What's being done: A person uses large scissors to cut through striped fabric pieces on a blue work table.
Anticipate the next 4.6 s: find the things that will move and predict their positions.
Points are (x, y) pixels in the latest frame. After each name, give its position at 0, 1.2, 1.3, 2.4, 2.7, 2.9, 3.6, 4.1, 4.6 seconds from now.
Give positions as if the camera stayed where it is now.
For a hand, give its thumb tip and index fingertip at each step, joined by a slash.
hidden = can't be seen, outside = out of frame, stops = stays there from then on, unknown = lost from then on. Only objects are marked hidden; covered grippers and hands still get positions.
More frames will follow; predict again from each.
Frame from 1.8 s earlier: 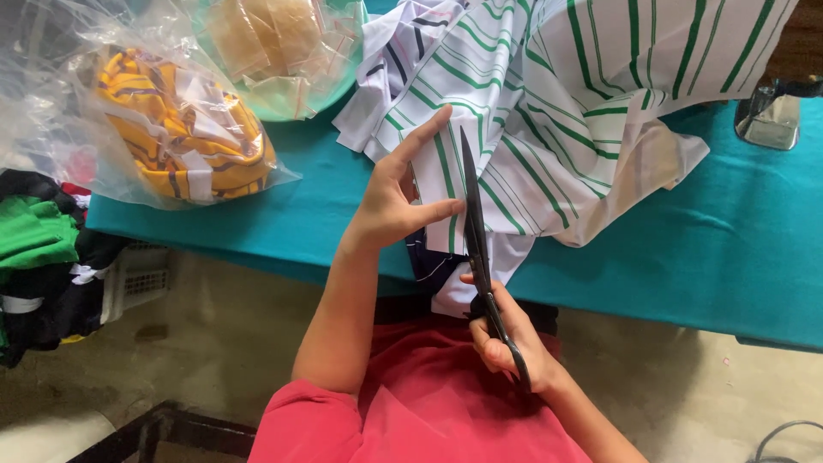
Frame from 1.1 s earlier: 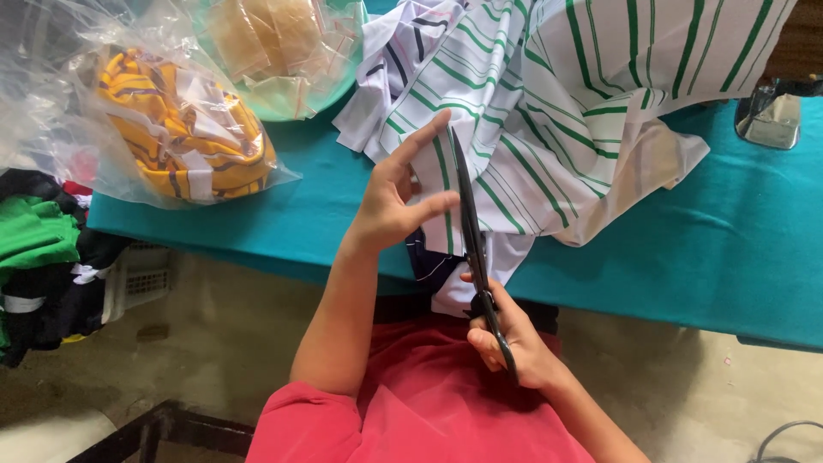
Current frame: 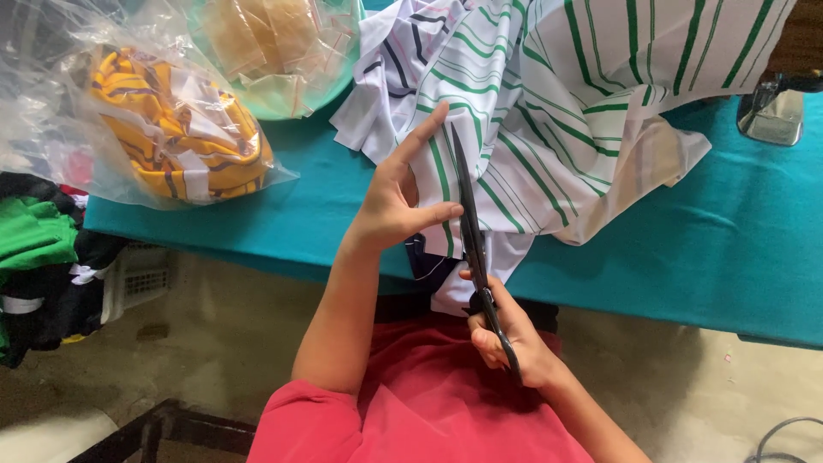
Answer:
left hand: (463, 208)/(443, 110) (463, 204)/(444, 106) (463, 207)/(443, 106) (458, 187)/(452, 115) (456, 191)/(446, 111) (448, 170)/(449, 115) (448, 162)/(449, 121) (456, 169)/(453, 117) (461, 195)/(453, 114)

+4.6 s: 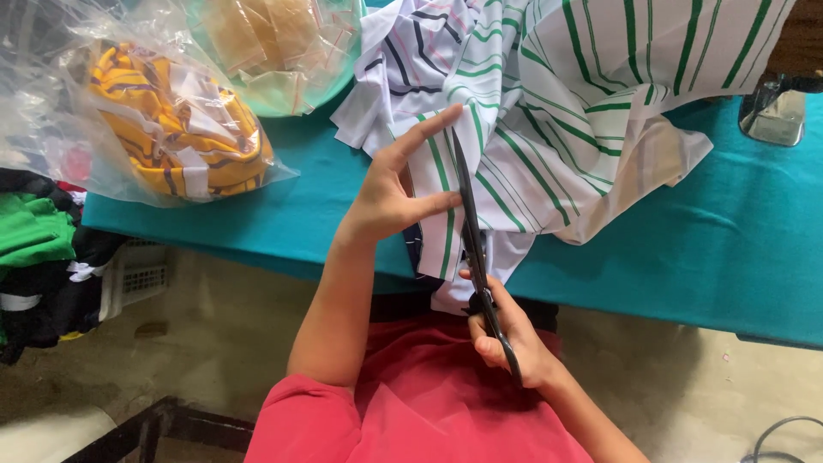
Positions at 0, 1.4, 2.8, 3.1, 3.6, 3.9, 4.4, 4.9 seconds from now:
left hand: (464, 195)/(456, 113) (449, 166)/(453, 123) (449, 165)/(446, 121) (456, 183)/(443, 109) (460, 186)/(452, 110) (464, 199)/(457, 111) (464, 202)/(453, 111) (460, 189)/(452, 108)

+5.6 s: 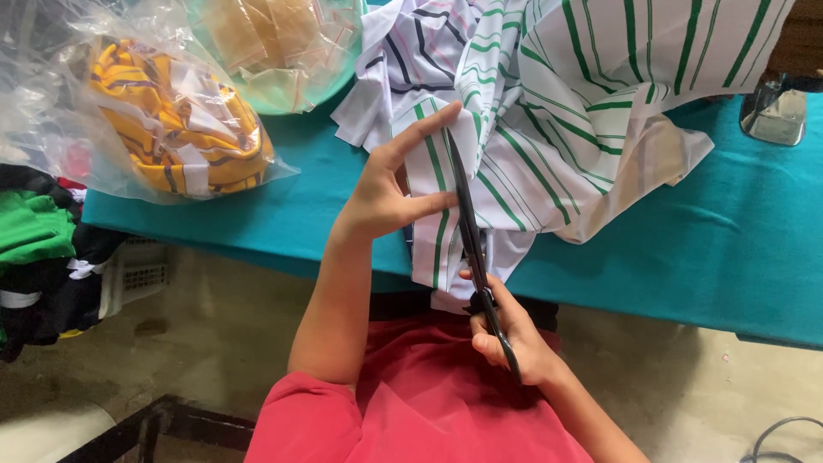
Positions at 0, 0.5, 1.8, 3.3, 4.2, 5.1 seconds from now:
large black scissors: (475, 255) (474, 255) (473, 253) (479, 248) (491, 140) (470, 119)
white fabric with green stripes: (549, 126) (549, 126) (549, 128) (550, 124) (566, 100) (542, 88)
left hand: (461, 196)/(456, 109) (463, 206)/(452, 107) (460, 196)/(446, 106) (456, 171)/(438, 106) (448, 33)/(456, 12) (426, 31)/outside
right hand: (472, 339)/(460, 277) (464, 333)/(458, 276) (474, 342)/(456, 276) (476, 334)/(460, 272) (494, 216)/(476, 168) (504, 186)/(472, 136)

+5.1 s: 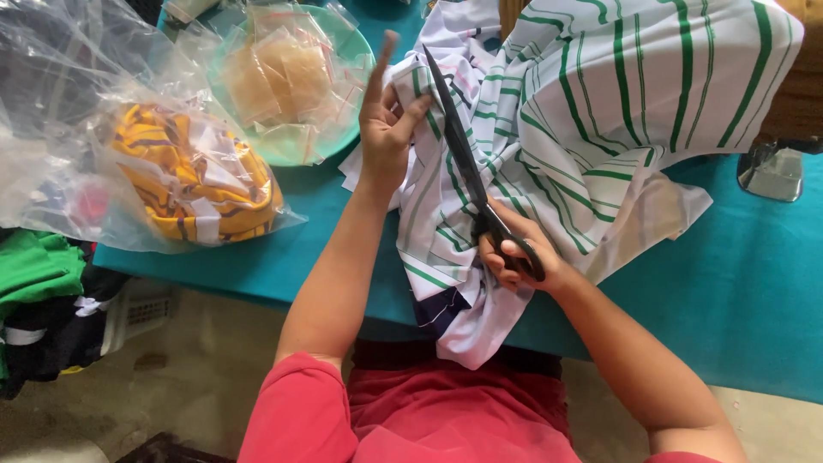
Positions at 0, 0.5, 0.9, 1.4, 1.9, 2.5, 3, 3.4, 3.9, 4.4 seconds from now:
large black scissors: (472, 177) (469, 193) (531, 161) (545, 191) (545, 191) (545, 191) (536, 183) (528, 176) (575, 167) (527, 180)
white fabric with green stripes: (540, 154) (540, 156) (538, 146) (536, 152) (561, 149) (532, 151) (543, 148) (541, 144) (533, 153) (541, 151)
left hand: (430, 99)/(387, 42) (361, 92)/(370, 75) (422, 130)/(457, 121) (430, 131)/(461, 121) (437, 138)/(464, 131) (435, 134)/(468, 128) (440, 140)/(469, 140) (416, 123)/(448, 116) (415, 127)/(447, 112) (433, 108)/(471, 125)
right hand: (505, 245)/(474, 191) (508, 254)/(475, 196) (552, 234)/(557, 182) (593, 171)/(595, 150) (494, 111)/(488, 127) (550, 142)/(539, 106) (539, 197)/(548, 172) (521, 187)/(543, 170) (549, 168)/(575, 168) (491, 160)/(490, 143)

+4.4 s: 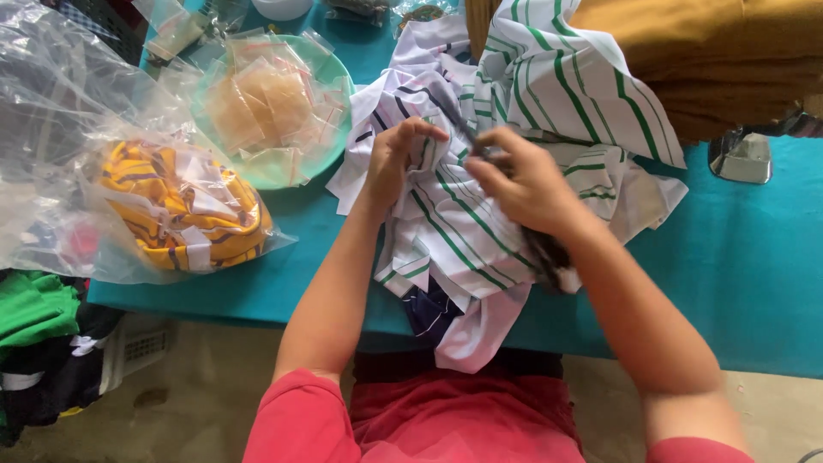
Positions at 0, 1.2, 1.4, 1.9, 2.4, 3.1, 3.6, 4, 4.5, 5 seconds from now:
large black scissors: (504, 183) (451, 181) (461, 186) (515, 157) (485, 109) (540, 81) (510, 100) (499, 103) (554, 100) (504, 101)
white fabric with green stripes: (514, 154) (525, 168) (532, 169) (508, 169) (514, 168) (503, 168) stops
left hand: (408, 122)/(447, 135) (412, 129)/(434, 147) (426, 129)/(438, 152) (404, 119)/(406, 97) (410, 135)/(422, 111) (412, 124)/(420, 122) (449, 167)/(451, 111) (445, 153)/(447, 113) (406, 125)/(412, 98) (386, 129)/(410, 100)
right hand: (468, 167)/(466, 151) (477, 254)/(492, 187) (481, 262)/(494, 190) (493, 233)/(508, 176) (460, 164)/(490, 117) (500, 145)/(523, 107) (484, 162)/(510, 125) (466, 174)/(499, 131) (517, 148)/(547, 117) (500, 166)/(528, 123)

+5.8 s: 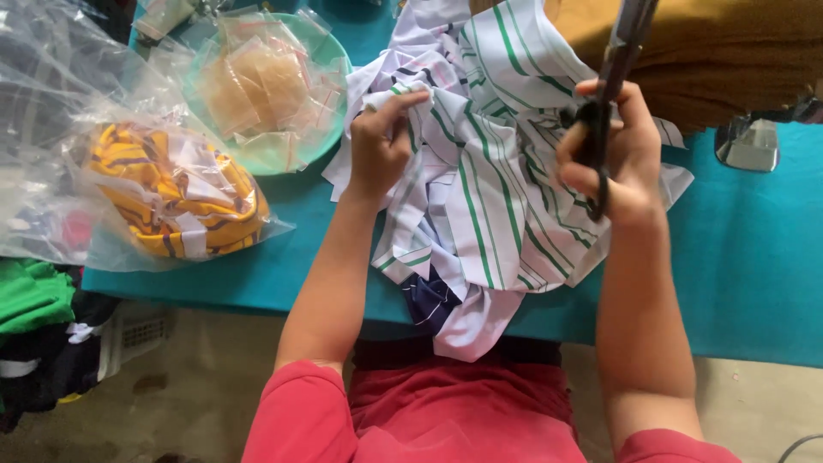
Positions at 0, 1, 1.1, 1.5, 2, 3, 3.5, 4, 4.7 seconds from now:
large black scissors: (612, 77) (475, 169) (486, 168) (481, 180) (470, 189) (453, 181) stops
left hand: (397, 121)/(427, 97) (383, 98)/(384, 73) (389, 104)/(399, 83) (378, 89)/(380, 65) (371, 97)/(366, 61) (421, 125)/(396, 58) (431, 126)/(395, 57) (436, 130)/(403, 61) (439, 136)/(405, 64)
right hand: (560, 169)/(582, 100) (528, 219)/(469, 186) (547, 219)/(480, 180) (548, 220)/(472, 184) (535, 230)/(463, 207) (485, 242)/(446, 201) (489, 242)/(446, 201) (476, 243)/(448, 200) (464, 239)/(448, 201)

